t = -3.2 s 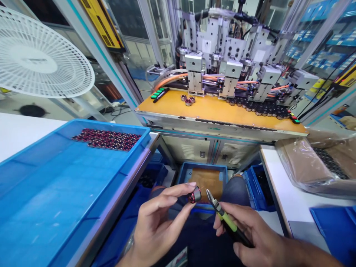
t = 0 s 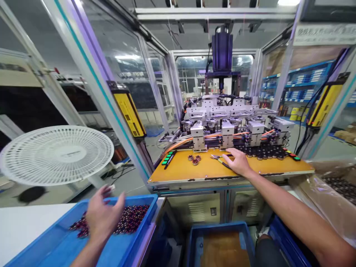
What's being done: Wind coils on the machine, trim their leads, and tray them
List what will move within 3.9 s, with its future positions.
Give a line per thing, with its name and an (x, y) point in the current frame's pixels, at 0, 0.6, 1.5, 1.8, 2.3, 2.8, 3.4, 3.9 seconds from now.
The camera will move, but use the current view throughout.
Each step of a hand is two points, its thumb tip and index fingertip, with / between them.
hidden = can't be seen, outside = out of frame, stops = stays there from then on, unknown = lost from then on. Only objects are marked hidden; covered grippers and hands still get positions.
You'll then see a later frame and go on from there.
red wire-wound ring coil: (195, 162) (192, 160) outside outside outside outside outside outside
left hand: (126, 190)/(113, 181) (198, 157)/(193, 153) outside outside outside outside outside outside
right hand: (224, 155)/(225, 152) (224, 159)/(226, 155) outside outside outside outside outside outside

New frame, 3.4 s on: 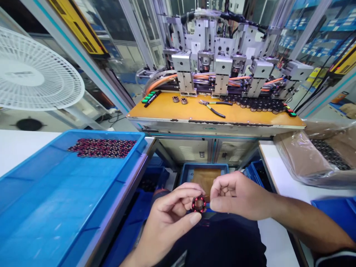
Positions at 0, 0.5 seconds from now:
red wire-wound ring coil: (199, 205) (210, 225)
left hand: (198, 214)/(200, 197) (207, 235)/(214, 214)
right hand: (205, 214)/(215, 207) (203, 217)/(206, 212)

